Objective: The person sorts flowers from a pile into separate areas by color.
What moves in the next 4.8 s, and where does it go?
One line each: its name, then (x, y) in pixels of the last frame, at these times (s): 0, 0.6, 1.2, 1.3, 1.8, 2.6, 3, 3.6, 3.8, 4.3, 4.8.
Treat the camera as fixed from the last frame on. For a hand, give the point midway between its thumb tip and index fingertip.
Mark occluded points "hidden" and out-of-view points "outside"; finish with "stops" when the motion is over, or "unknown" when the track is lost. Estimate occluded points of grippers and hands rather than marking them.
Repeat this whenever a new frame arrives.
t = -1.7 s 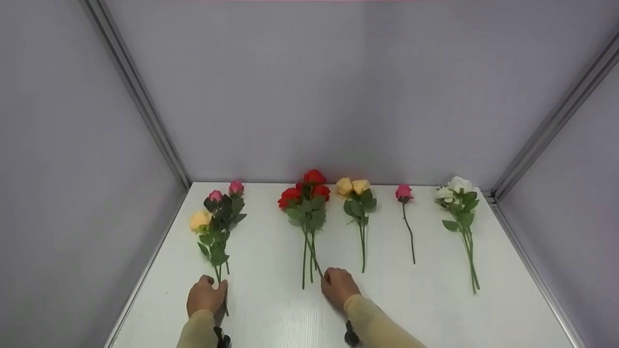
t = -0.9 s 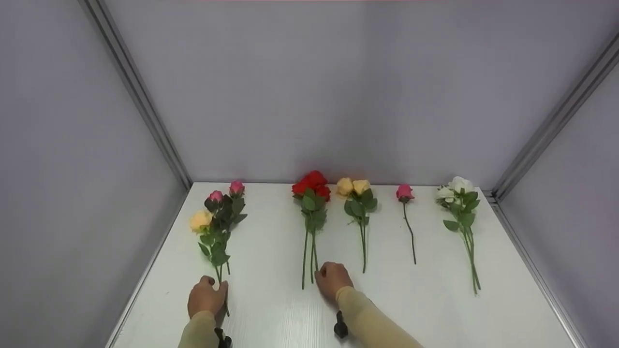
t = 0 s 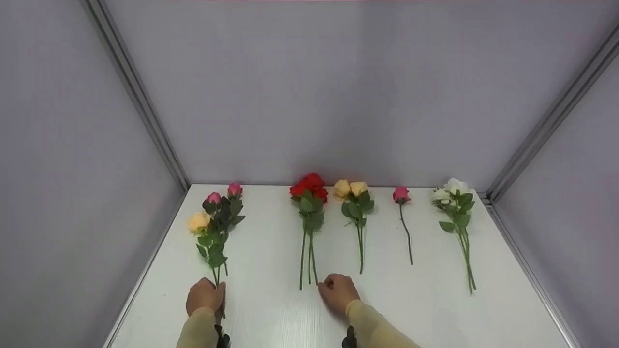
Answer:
yellow rose: (211, 260) (208, 262) (210, 248) (217, 244) (258, 236) (316, 242) (318, 246) (315, 248) (313, 249) (328, 239) (352, 222)
left hand: (216, 289) (211, 288) (215, 279) (223, 275) (264, 272) (325, 281) (332, 287) (332, 288) (331, 287) (317, 285) (265, 274)
right hand: (320, 287) (320, 292) (321, 293) (321, 294) (325, 296) (334, 292) (333, 303) (334, 309) (332, 308) (341, 296) (359, 275)

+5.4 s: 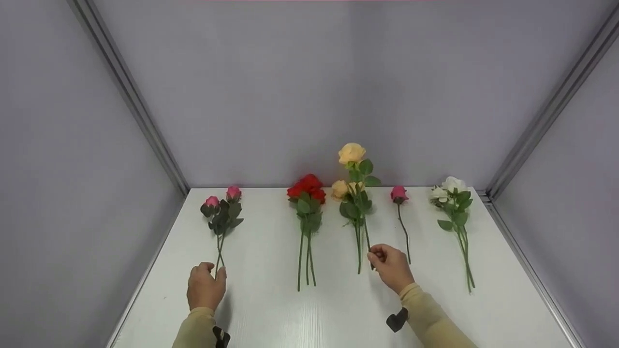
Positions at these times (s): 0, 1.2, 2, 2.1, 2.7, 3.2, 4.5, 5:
yellow rose: (363, 205) (358, 218) stops
pink rose with dark leaves: (217, 235) (217, 235) (217, 235) (217, 235) (217, 235) (216, 235) (248, 207) (289, 199)
left hand: (216, 268) (219, 276) (217, 276) (217, 276) (217, 273) (217, 274) (249, 258) (288, 260)
right hand: (367, 255) (356, 254) (355, 260) (355, 258) (360, 259) (360, 262) (356, 262) (342, 257)

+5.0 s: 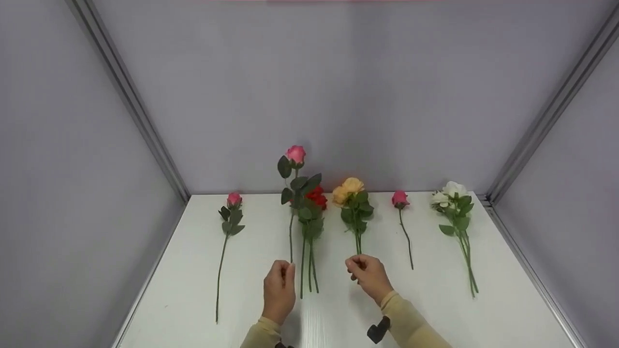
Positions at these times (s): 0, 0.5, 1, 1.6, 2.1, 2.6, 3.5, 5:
pink rose with dark leaves: (292, 206) (326, 220) (341, 228) (346, 234) (385, 223) (415, 222) (416, 241) (416, 247)
left hand: (292, 267) (323, 280) (337, 289) (339, 296) (289, 288) (222, 284) (212, 289) (213, 291)
right hand: (345, 263) (336, 265) (334, 278) (344, 281) (386, 268) (415, 264) (418, 277) (418, 278)

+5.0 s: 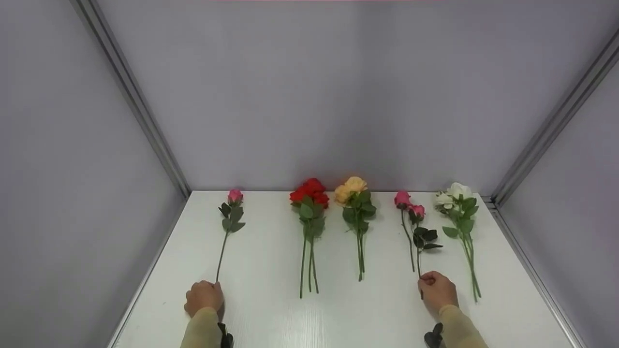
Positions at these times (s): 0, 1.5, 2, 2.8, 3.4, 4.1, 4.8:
long-stemmed pink rose: (222, 250) (221, 252) (223, 255) (242, 231) (269, 243) (346, 250) (359, 248)
left hand: (212, 288) (210, 288) (220, 283) (256, 272) (311, 280) (360, 309) (361, 313)
right hand: (419, 280) (423, 276) (417, 271) (401, 270) (366, 275) (348, 294) (357, 290)

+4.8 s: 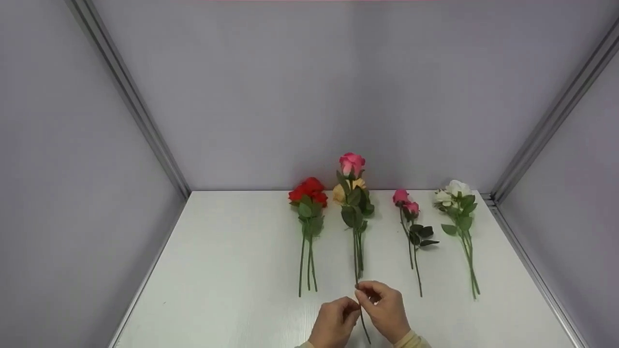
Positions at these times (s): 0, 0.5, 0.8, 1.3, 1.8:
long-stemmed pink rose: (355, 246) (396, 233) (408, 232) (414, 241) (414, 240)
left hand: (359, 310) (305, 288) (265, 281) (268, 287) (309, 274)
right hand: (355, 288) (394, 268) (408, 262) stops

